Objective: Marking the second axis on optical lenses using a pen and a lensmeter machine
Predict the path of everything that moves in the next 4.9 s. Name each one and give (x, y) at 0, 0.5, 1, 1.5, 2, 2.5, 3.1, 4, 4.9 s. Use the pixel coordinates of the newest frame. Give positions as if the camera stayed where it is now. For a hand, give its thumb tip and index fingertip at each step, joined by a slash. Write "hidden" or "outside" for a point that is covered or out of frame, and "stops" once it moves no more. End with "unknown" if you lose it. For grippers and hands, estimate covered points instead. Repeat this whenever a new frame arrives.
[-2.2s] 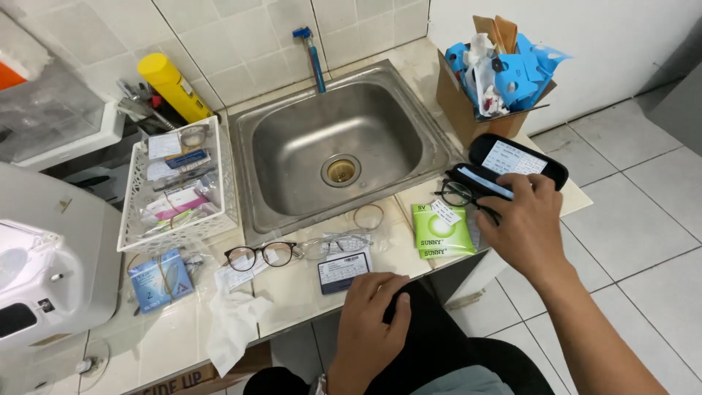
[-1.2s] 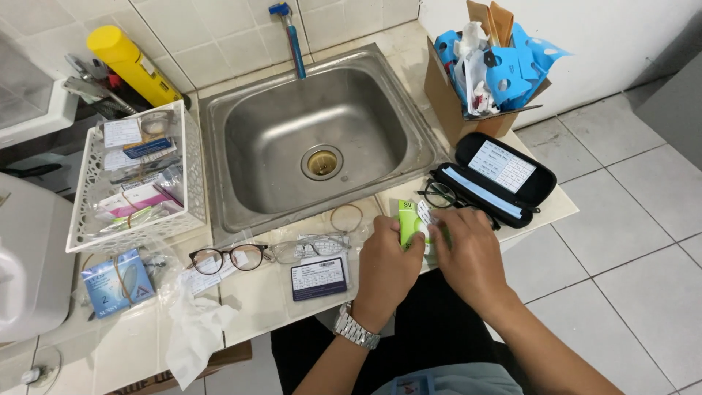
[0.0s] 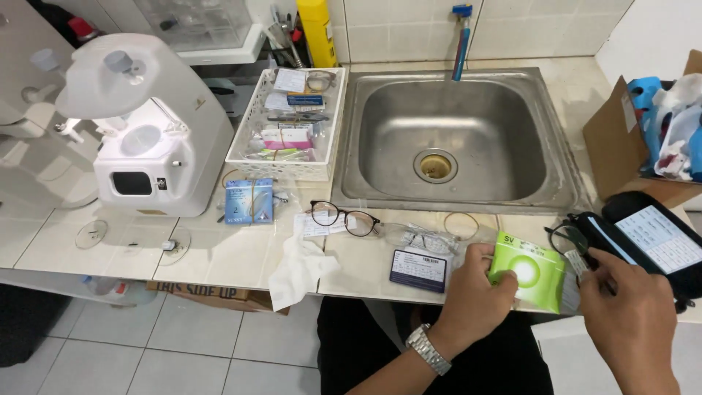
bagged glasses with yellow and blue boxes: (296, 116) (296, 116) (296, 116) (281, 121) (288, 127) (287, 108) (286, 130) (286, 128) (288, 119)
bagged glasses with white note and blue box: (303, 83) (303, 83) (303, 83) (303, 83) (303, 83) (298, 84) (287, 99) (276, 76) (304, 75)
left hand: (514, 273)/(502, 254) (495, 249)/(477, 239) (270, 146)/(277, 128) (268, 151)/(274, 145) (269, 153)/(273, 149) (270, 115)/(261, 98) (283, 125)/(282, 116) (281, 132)/(279, 122) (281, 114)/(285, 100)
right hand: (592, 273)/(593, 250) (591, 273)/(592, 257) (391, 126)/(372, 123) (307, 117)/(289, 122) (315, 128)/(292, 116) (316, 99)/(310, 78) (287, 89)/(279, 90) (297, 70)/(290, 60) (312, 85)/(312, 80)

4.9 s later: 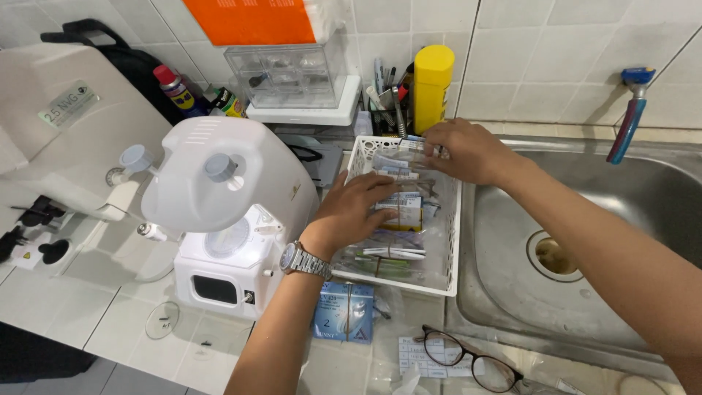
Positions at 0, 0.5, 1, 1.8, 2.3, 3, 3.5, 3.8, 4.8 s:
crumpled white tissue: (410, 385) (410, 385) (410, 385) (410, 385) (410, 385) (410, 385) (410, 385) (410, 385) outside
bagged glasses with yellow and blue boxes: (400, 211) (399, 223) (398, 217) (398, 175) (390, 202) (405, 196) (399, 210) (395, 215) (384, 215)
left hand: (397, 211)/(398, 188) (381, 232)/(387, 208) (371, 224)/(385, 205) (366, 198)/(361, 174) (354, 193)/(363, 193) (376, 208)/(382, 182) (376, 212)/(394, 192) (371, 218)/(382, 196) outside
right hand: (427, 162)/(426, 155) (430, 186)/(428, 180) (438, 180)/(431, 168) (432, 164)/(417, 147) (415, 267)/(414, 273) (456, 185)/(456, 180) (449, 205)/(428, 194) (447, 192)/(434, 178) (476, 352)/(469, 342)

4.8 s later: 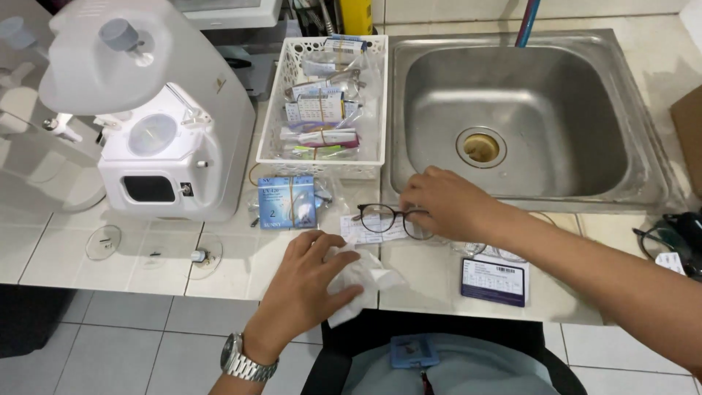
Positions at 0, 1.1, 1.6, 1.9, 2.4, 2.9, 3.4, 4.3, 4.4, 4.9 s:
brown round eyeglasses: (397, 221) (380, 218) stops
crumpled white tissue: (360, 282) (349, 284) (285, 317) (197, 363) stops
blue lens packet: (287, 202) (299, 207) (296, 281) (243, 375) (252, 382) (308, 266) (285, 206) (273, 255) (273, 252) (260, 266)
bagged thin eyeglasses with white label: (324, 197) (330, 201) (342, 264) (205, 385) (315, 353) (353, 275) (296, 210) (293, 198) stops
tan rubber band: (292, 202) (297, 206) (294, 278) (262, 364) (255, 376) hidden hidden hidden hidden hidden
left hand: (362, 289)/(357, 257) (299, 240)/(283, 184) (301, 326)/(277, 244) (217, 329)/(241, 331) (208, 363)/(210, 359) (188, 266)/(193, 286) (253, 261)/(247, 262) (290, 274)/(247, 246) (291, 272)/(250, 248) (248, 266)/(253, 258)
right hand: (408, 218)/(404, 214) (386, 286)/(380, 271) (296, 287)/(323, 236) (285, 351)/(280, 325) (289, 362)/(301, 339) (311, 275)/(339, 236) (295, 200)/(303, 181) (312, 258)/(301, 227) (317, 257)/(301, 224) (333, 251)/(305, 231)

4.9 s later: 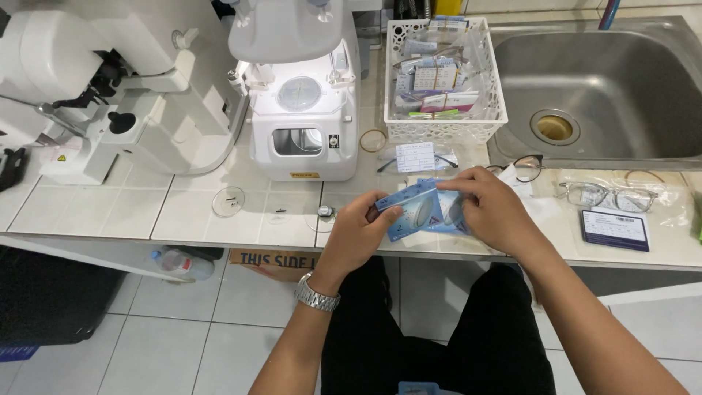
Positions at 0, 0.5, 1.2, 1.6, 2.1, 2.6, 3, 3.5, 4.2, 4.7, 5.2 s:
blue lens packet: (409, 211) (401, 210) (396, 232) (397, 241) (408, 263) (414, 272) (369, 256) (380, 261) (409, 274) (363, 277) (406, 282)
blue lens packet: (450, 212) (449, 205) (435, 210) (435, 210) (435, 210) (435, 210) (435, 210) (435, 210) (435, 210) (435, 210) (436, 321)
clear round lens: hidden hidden hidden hidden hidden hidden (391, 209) (381, 199) stops
left hand: (399, 211)/(396, 206) (392, 210)/(389, 209) (415, 243)/(380, 213) (426, 267)/(374, 219) (425, 297)/(388, 238) (433, 299)/(398, 250) (392, 281)/(348, 249) (403, 285)/(358, 265) (435, 292)/(398, 237) (348, 261)/(355, 214) (430, 296)/(407, 240)
right hand: (470, 201)/(438, 185) (475, 197)/(454, 166) (411, 227)/(402, 254) (448, 208)/(412, 197) (452, 214)/(419, 217) (421, 267)/(424, 273) (425, 195)/(424, 210) (414, 243)/(417, 202) (428, 280)/(412, 285) (435, 233)/(435, 181) (434, 294)/(421, 301)

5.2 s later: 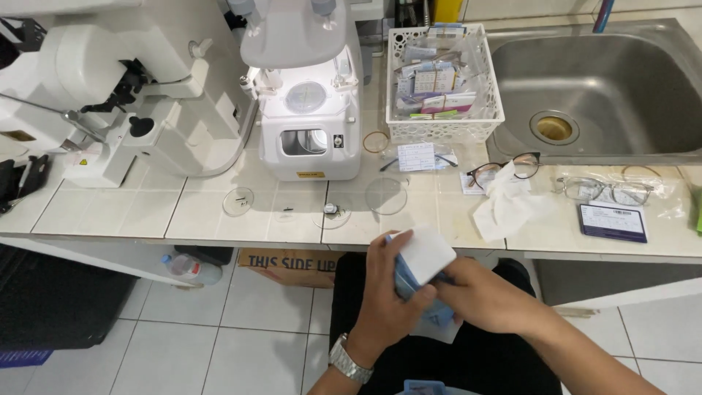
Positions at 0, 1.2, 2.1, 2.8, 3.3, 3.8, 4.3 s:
blue lens packet: (409, 274) (356, 295) (361, 260) (331, 278) (366, 286) (389, 274) (470, 351)
clear round lens: (386, 195) (386, 195) (374, 205) (330, 200) (387, 199) stops
clear round lens: hidden (453, 222) hidden hidden (446, 209) (438, 206) (438, 206)
left hand: (432, 286)/(409, 235) (386, 306)/(352, 276) (334, 227)/(345, 249) (303, 245)/(315, 265) (352, 239)/(366, 245) (355, 223)/(364, 251) (286, 299)/(305, 299)
right hand: (437, 288)/(424, 295) (460, 214)/(456, 231) (361, 215)/(359, 189) (338, 206)/(328, 197) (460, 224)/(454, 213) (391, 267)/(390, 256) (484, 342)/(483, 331)

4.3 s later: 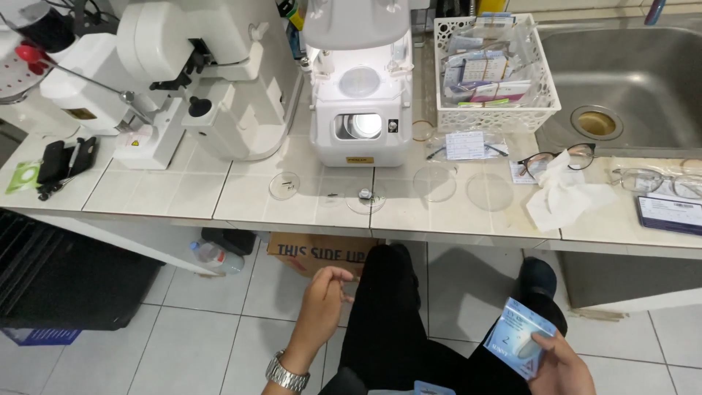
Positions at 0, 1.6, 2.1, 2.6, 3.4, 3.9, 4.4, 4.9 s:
blue lens packet: hidden hidden hidden (416, 168) (474, 257) (446, 193) (459, 195) (462, 197)
grey marker pen: hidden outside hidden hidden outside (531, 252) (545, 239) (552, 243)
right hand: (536, 329)/(532, 319) outside outside unknown

